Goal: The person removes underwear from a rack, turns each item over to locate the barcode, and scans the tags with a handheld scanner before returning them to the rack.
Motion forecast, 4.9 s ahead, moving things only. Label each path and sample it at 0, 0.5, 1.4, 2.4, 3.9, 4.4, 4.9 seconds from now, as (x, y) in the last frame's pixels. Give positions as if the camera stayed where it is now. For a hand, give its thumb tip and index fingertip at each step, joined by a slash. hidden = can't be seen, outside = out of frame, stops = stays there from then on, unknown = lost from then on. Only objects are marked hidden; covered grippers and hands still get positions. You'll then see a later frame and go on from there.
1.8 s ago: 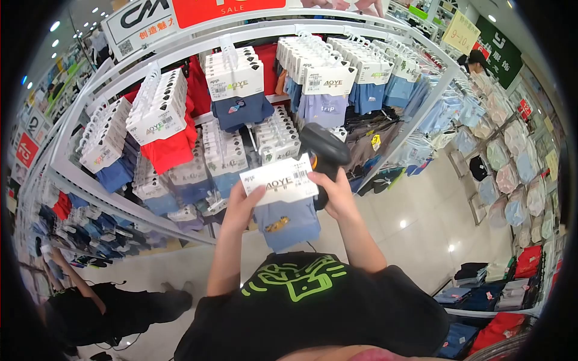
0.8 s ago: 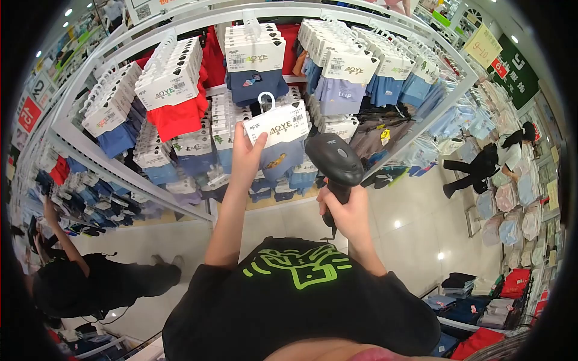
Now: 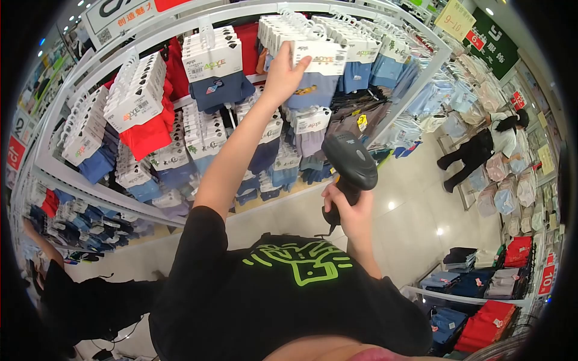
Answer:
black handheld barcode scanner: (350, 167) (341, 165) (302, 170) (304, 191) (324, 106) (316, 113) (302, 93)
periwinkle underwear with orange print: (316, 74) (308, 74) (281, 89) stops
dark slate-blue underwear with badge print: (217, 79) (217, 79) (213, 78) (273, 177) (304, 159) (295, 172) (291, 152)
left hand: (308, 59)/(299, 48) (296, 65)/(279, 57) (204, 65)/(189, 65) (271, 200)/(270, 179) (267, 130)/(272, 143) (259, 140)/(261, 143) (254, 156)/(257, 153)
right hand: (331, 189)/(336, 167) (327, 190)/(329, 177) (294, 194)/(295, 188) (311, 213)/(270, 158) (293, 131)/(296, 136) (297, 128)/(300, 144) (312, 124)/(277, 116)

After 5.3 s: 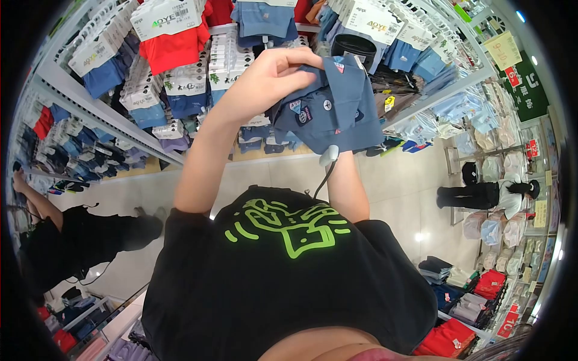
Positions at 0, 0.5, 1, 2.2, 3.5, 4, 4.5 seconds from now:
black handheld barcode scanner: (354, 47) (355, 49) (375, 54) (387, 77) (349, 67) (350, 69) (348, 62)
dark slate-blue underwear with badge print: (332, 104) (342, 110) (355, 104) (325, 82) (313, 91) (298, 100) (305, 96)
left hand: (313, 79)/(326, 76) (317, 117)/(350, 73) (317, 100)/(318, 92) (306, 123)/(299, 98) (312, 83)/(302, 77) (291, 69)/(280, 66) (274, 69)/(285, 42)
right hand: (356, 83)/(327, 64) (356, 90)/(331, 70) (373, 86)/(354, 66) (381, 76)/(353, 57) (311, 94)/(331, 57) (329, 103)/(326, 63) (335, 89)/(324, 65)

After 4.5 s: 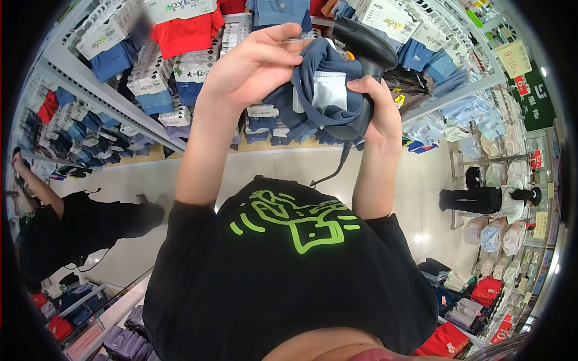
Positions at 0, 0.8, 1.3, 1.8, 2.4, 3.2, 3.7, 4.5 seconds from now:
black handheld barcode scanner: (367, 56) (397, 77) (389, 82) (383, 85) (392, 86) (391, 84) (383, 78) (375, 68)
dark slate-blue underwear with badge print: (322, 86) (330, 73) (321, 79) (309, 78) (320, 76) (328, 72) (323, 82) (322, 80)
left hand: (293, 56)/(307, 30) (292, 59)/(308, 66) (296, 75)/(308, 68) (263, 64)/(292, 55) (275, 58)/(303, 46) (310, 97)/(309, 88) (321, 89)/(300, 71) (303, 95)/(324, 73)
right hand: (352, 82)/(342, 57) (362, 86)/(374, 59) (354, 94)/(368, 65) (353, 96)/(349, 72) (364, 97)/(359, 71) (340, 95)/(376, 66) (336, 95)/(364, 64) (351, 90)/(355, 57)

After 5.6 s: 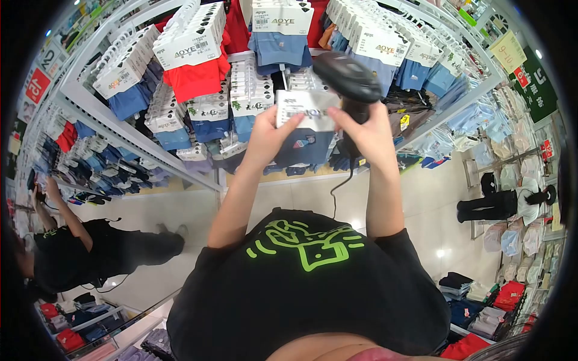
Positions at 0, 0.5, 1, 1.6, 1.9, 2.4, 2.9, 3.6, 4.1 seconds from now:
black handheld barcode scanner: (349, 85) (310, 144) (314, 142) (381, 156) (391, 165) (385, 172) (381, 177) (368, 175) (351, 169)
dark slate-blue underwear with badge print: (306, 129) (278, 103) (287, 98) (407, 82) (398, 63) (403, 62) (400, 63) (390, 55) (390, 55)
left hand: (303, 116)/(303, 110) (277, 105)/(275, 93) (283, 105)/(282, 91) (384, 75)/(383, 69) (379, 56)/(376, 52) (380, 59)/(377, 54) (376, 58)/(374, 55) (274, 32)/(244, 20) (277, 34)/(256, 24)
right hand: (329, 115)/(334, 98) (302, 175)/(306, 163) (308, 172)/(307, 162) (354, 173)/(365, 153) (366, 178)/(378, 162) (368, 184)/(370, 181) (365, 189)/(366, 188) (355, 190)/(356, 191) (340, 184)/(344, 184)

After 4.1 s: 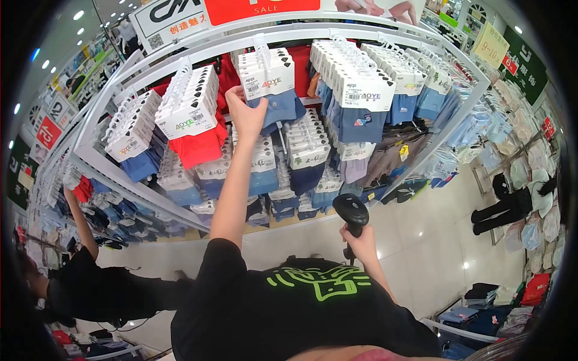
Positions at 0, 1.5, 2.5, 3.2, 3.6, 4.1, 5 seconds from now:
black handheld barcode scanner: (351, 215) (417, 156) (372, 115) (372, 123) (369, 110) (348, 112) (338, 116)
light blue underwear with small prints: (271, 95) (367, 204) (360, 166) (364, 174) (362, 159) (335, 167) (332, 167)
left hand: (265, 96)/(244, 89) (357, 246)/(361, 209) (347, 171)/(340, 173) (332, 151)/(340, 161) (331, 181)/(347, 181) (308, 144)/(311, 146) (312, 171)/(311, 162)
right hand: (342, 230)/(346, 230) (400, 194)/(387, 159) (359, 131)/(356, 134) (361, 142)/(362, 153) (370, 137)/(347, 133) (349, 145)/(327, 139) (332, 147)/(319, 141)

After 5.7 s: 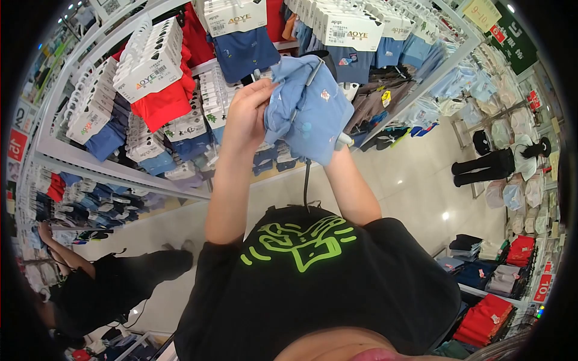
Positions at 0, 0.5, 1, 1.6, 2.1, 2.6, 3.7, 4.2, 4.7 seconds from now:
black handheld barcode scanner: (323, 60) (360, 72) (374, 71) (351, 84) (344, 90) (355, 92) (350, 108) (357, 90) (359, 91)
light blue underwear with small prints: (309, 108) (316, 103) (317, 90) (301, 100) (285, 87) (295, 102) (299, 88) (299, 106) (299, 107)
left hand: (273, 86)/(284, 83) (276, 105)/(262, 92) (316, 127)/(303, 102) (300, 102)/(295, 96) (310, 108)/(301, 100) (292, 103)/(288, 114) (325, 126)/(316, 121) (284, 116)/(273, 100) (286, 121)/(276, 102)
right hand: (289, 100)/(289, 74) (335, 90)/(326, 81) (356, 80)/(361, 63) (321, 101)/(330, 83) (315, 120)/(325, 87) (326, 108)/(332, 88) (325, 129)/(333, 103) (330, 111)/(342, 79) (333, 108)/(344, 80)

